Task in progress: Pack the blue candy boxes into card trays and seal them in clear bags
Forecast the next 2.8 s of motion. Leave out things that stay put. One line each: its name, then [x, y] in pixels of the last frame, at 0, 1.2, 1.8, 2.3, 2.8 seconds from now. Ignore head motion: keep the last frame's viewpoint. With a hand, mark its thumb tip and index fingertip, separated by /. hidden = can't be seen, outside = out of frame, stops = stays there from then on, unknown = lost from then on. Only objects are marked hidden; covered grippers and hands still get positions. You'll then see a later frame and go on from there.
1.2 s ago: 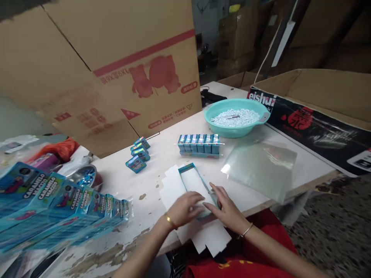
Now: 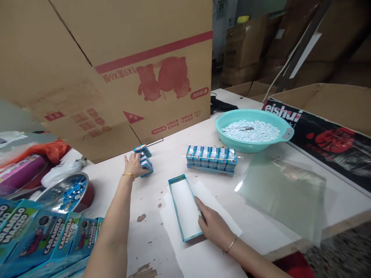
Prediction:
blue card tray: [185, 207] [185, 206] [186, 205] [188, 209] [203, 231]
bunch of three blue candy boxes: [144, 162] [181, 184] stops
single blue candy box: [144, 150] [144, 150] [145, 158] [189, 198] [197, 214]
left hand: [148, 170]/[140, 153] [175, 174]/[171, 151] [147, 163]/[140, 158] [190, 211]/[189, 198] [190, 221]/[180, 204]
right hand: [202, 217]/[195, 196] [203, 215]/[196, 196] [203, 217]/[196, 194] [208, 226]/[198, 206] [206, 220]/[197, 205]

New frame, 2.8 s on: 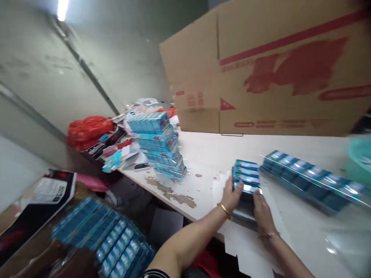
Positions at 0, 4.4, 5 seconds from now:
bagged tray of blue candy boxes: [310, 182] [310, 182] [289, 173]
left hand: [242, 181]/[236, 174] [201, 207]/[203, 209] [271, 138]/[255, 136]
right hand: [256, 191]/[251, 187] [232, 187]/[234, 183] [369, 160]/[358, 182]

